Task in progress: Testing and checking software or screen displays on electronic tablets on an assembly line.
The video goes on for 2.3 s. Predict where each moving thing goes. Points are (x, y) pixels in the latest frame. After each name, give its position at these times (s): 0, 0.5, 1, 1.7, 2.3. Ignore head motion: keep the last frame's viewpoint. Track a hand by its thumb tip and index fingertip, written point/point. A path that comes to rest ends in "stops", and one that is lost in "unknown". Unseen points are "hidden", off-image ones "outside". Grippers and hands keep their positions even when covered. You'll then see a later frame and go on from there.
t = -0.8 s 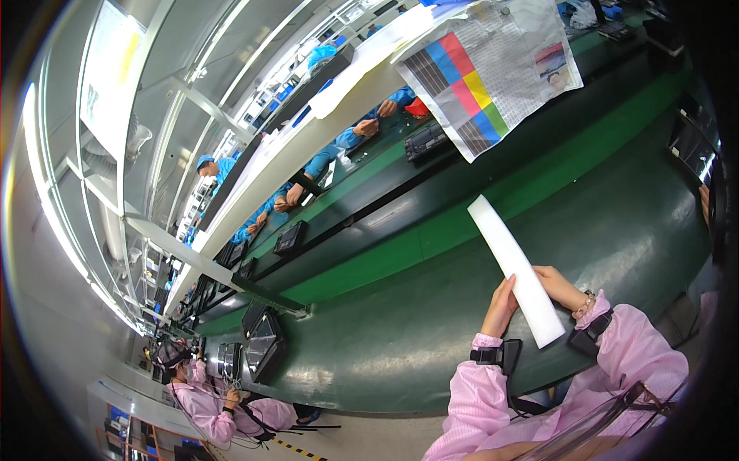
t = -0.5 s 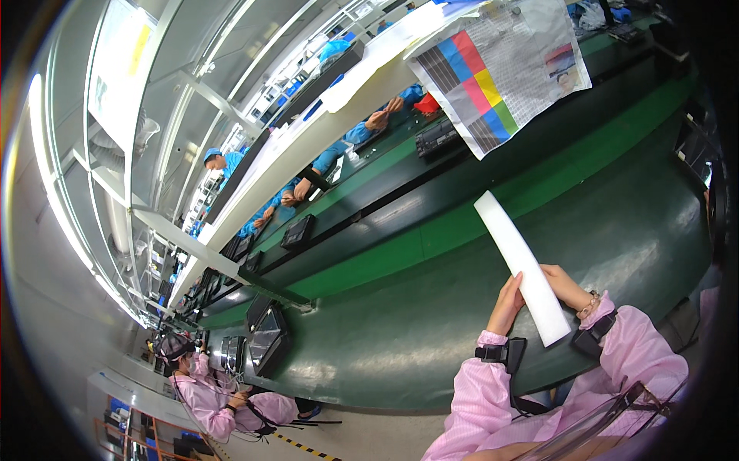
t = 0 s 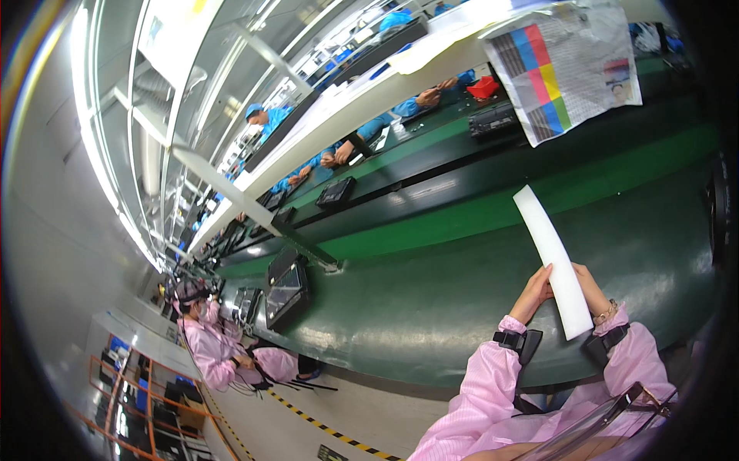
long white foam strip: (557, 259) (556, 262) (555, 259) (550, 263) (547, 273)
left hand: (547, 268)/(559, 267) (551, 269)/(564, 271) (551, 270)/(563, 273) (547, 275)/(558, 273) (550, 289)/(560, 287)

